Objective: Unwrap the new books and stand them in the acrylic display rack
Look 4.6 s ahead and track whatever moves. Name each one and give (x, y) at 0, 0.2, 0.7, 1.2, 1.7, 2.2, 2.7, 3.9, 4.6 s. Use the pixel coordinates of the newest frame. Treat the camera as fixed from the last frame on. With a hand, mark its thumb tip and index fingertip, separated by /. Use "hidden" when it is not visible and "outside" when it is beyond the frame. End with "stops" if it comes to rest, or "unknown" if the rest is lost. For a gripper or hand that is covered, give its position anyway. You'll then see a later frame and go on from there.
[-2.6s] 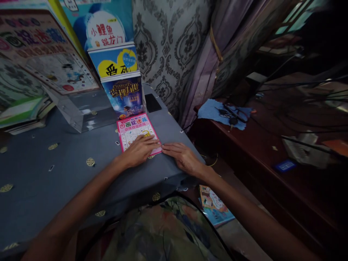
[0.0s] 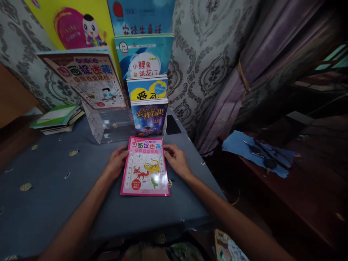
pink picture puzzle book: (146, 164) (150, 167) (145, 166) (144, 169) (144, 168) (145, 169) (142, 172) (131, 151) (103, 124)
left hand: (131, 151)/(129, 147) (134, 151)/(133, 149) (130, 148)/(129, 146) (135, 153)/(133, 144) (165, 168)/(158, 156) (158, 167)/(157, 167) (127, 155)/(123, 150) (107, 159)/(110, 155) (87, 130)/(88, 128)
right hand: (164, 152)/(160, 147) (162, 150)/(161, 144) (156, 147)/(153, 148) (157, 149)/(153, 151) (157, 153)/(151, 151) (157, 151)/(151, 152) (156, 155)/(150, 150) (145, 152)/(142, 148) (120, 123)/(114, 122)

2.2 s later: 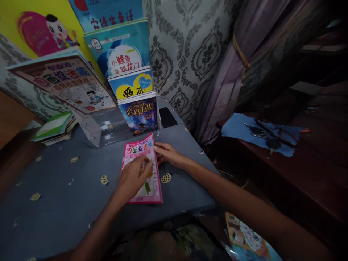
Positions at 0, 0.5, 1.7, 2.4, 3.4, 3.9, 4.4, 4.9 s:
pink picture puzzle book: (141, 167) (139, 170) (123, 151) (93, 129) (107, 132) stops
left hand: (152, 164)/(152, 163) (121, 155)/(119, 150) (101, 162)/(105, 157) (78, 136)/(79, 134) (101, 146)/(97, 142) stops
right hand: (150, 147)/(145, 148) (149, 151)/(144, 147) (136, 150)/(134, 147) (108, 125)/(102, 124) (123, 139)/(119, 134) stops

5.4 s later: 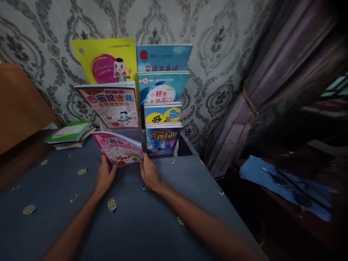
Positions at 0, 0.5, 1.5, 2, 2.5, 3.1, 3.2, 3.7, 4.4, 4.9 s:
pink picture puzzle book: (121, 149) (115, 150) (112, 109) (116, 101) (117, 103) (118, 109) (118, 110) (120, 107) stops
right hand: (141, 161)/(137, 154) (138, 158)/(132, 150) (133, 107)/(128, 106) (135, 102)/(130, 100) (135, 97)/(130, 94) (137, 97)/(131, 90) (137, 95)/(132, 89) (135, 93)/(131, 80) (132, 105)/(124, 93) (132, 108)/(127, 97)

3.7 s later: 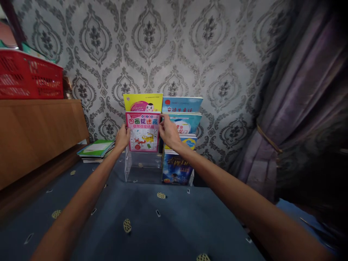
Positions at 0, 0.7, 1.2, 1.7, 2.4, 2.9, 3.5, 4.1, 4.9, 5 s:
left hand: (129, 128)/(130, 128) (128, 127)/(130, 128) (127, 127)/(129, 128) (127, 127)/(129, 128) (127, 124)/(128, 128) (127, 126)/(128, 128) (127, 129)/(129, 128) (129, 132)/(128, 130) (104, 157)/(100, 149) (102, 158)/(99, 150)
right hand: (160, 125)/(157, 117) (156, 133)/(151, 124) (155, 135)/(151, 126) (151, 138)/(149, 131) (150, 141)/(148, 135) (149, 163)/(145, 159) (155, 187)/(149, 183) (152, 200)/(147, 198) (154, 198)/(149, 200) (154, 198)/(149, 200)

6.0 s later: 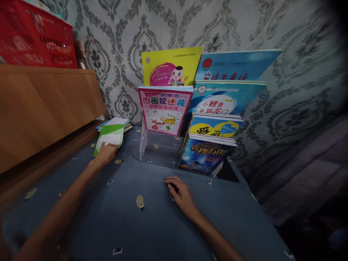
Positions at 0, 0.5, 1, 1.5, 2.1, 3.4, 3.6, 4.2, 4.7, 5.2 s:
green and white book: (109, 139) (115, 161) (117, 162) (118, 173) (123, 192) (192, 227) (194, 226) stops
left hand: (113, 151)/(117, 150) (129, 169)/(126, 170) (120, 148)/(118, 145) (122, 156)/(120, 151) (128, 170)/(127, 162) (180, 187)/(183, 180) (176, 187)/(179, 181) (175, 190)/(174, 180) (176, 189)/(176, 178) (180, 189)/(178, 179)
right hand: (169, 184)/(162, 184) (168, 185)/(161, 184) (168, 186)/(161, 185) (168, 187)/(161, 185) (169, 188)/(162, 185) (201, 190)/(192, 186) (195, 194)/(189, 192) (184, 195)/(176, 187) (180, 192)/(171, 181) (182, 193)/(175, 182)

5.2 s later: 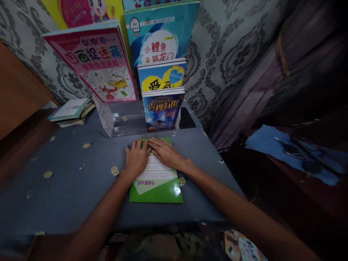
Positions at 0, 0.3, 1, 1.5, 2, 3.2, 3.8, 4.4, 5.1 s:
left hand: (148, 148)/(147, 141) (149, 148)/(148, 141) (149, 148)/(149, 140) (160, 146)/(165, 141) (163, 143)/(171, 140) (164, 152)/(173, 150) (162, 146)/(171, 142) (160, 148)/(170, 146) (160, 151)/(171, 150)
right hand: (151, 150)/(145, 144) (152, 150)/(146, 143) (165, 149)/(161, 143) (170, 149)/(164, 144) (173, 148)/(165, 145) (176, 162)/(167, 156) (175, 155)/(165, 146) (179, 157)/(166, 152) (181, 161)/(168, 156)

